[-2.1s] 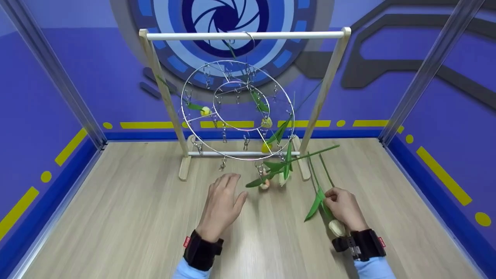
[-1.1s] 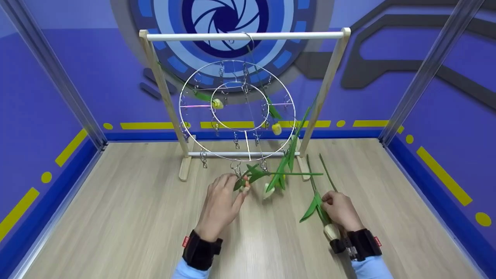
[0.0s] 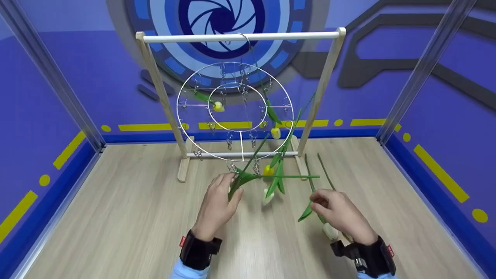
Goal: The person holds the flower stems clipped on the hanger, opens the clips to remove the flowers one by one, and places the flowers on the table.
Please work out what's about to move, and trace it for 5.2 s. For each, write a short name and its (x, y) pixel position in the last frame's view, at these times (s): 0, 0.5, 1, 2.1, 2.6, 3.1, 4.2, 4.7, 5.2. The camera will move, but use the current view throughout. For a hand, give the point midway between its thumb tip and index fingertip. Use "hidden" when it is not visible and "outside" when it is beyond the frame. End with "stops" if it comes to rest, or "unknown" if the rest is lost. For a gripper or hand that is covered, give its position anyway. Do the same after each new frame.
white tulip: (246, 169) (246, 169) (246, 169) (259, 181) stops
left hand: (243, 184) (237, 177) (241, 176) (248, 180) (248, 178) (252, 177) (250, 175) (252, 178) (252, 180)
right hand: (310, 206) (279, 203) (263, 194) (257, 197) (258, 194) (260, 193) stops

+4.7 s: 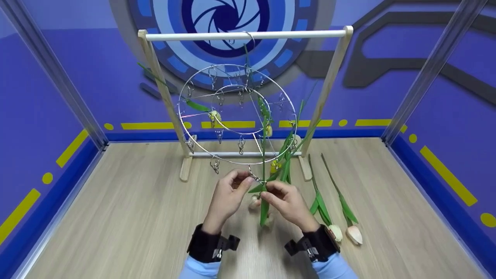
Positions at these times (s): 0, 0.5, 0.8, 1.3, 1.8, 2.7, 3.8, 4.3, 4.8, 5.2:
white tulip: (264, 184) (264, 184) (264, 184) (264, 184) (264, 184) (265, 184) (268, 184) (269, 184) (274, 183) (281, 182)
left hand: (255, 179) (254, 181) (254, 181) (254, 182) (254, 184) (252, 184) (249, 181) (245, 180) (241, 176) (235, 174)
right hand: (264, 194) (265, 194) (266, 194) (265, 194) (266, 194) (266, 194) (269, 193) (270, 194) (275, 191) (281, 188)

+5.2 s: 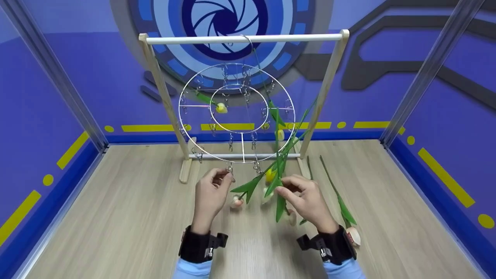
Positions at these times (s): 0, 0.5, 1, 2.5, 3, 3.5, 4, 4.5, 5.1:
white tulip: (279, 183) (287, 182) (299, 182) (309, 189) (303, 198) (298, 204) (295, 206) stops
left hand: (234, 176) (229, 177) (228, 182) (232, 185) stops
right hand: (280, 190) (286, 190) (299, 190) (308, 193) (303, 199) (299, 204) (296, 206) stops

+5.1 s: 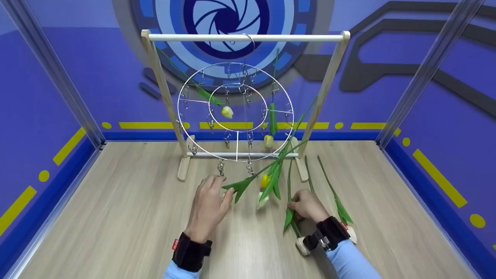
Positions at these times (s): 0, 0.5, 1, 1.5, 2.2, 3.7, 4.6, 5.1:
pink tulip: (256, 176) (256, 176) (256, 176) (256, 176) (256, 176) (256, 176) (256, 176) (260, 187)
left hand: (233, 187) (233, 186) (233, 186) (233, 186) (237, 186) (255, 175) (251, 179) (255, 181)
right hand: (292, 208) (292, 209) (294, 208) (292, 206) (293, 196) (284, 184) (276, 189) (261, 197)

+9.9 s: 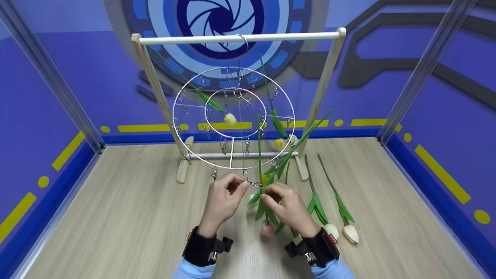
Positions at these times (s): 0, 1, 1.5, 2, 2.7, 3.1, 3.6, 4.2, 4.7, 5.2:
pink tulip: (262, 190) (264, 189) (266, 188) (272, 186) (285, 181) (297, 180) (315, 176) (312, 177) (308, 183) (300, 192)
left hand: (250, 187) (249, 186) (247, 184) (243, 179) (228, 180) (226, 183) stops
right hand: (264, 198) (265, 197) (268, 196) (274, 193) (287, 188) (298, 187) (315, 183) (312, 183) (309, 187) (301, 195)

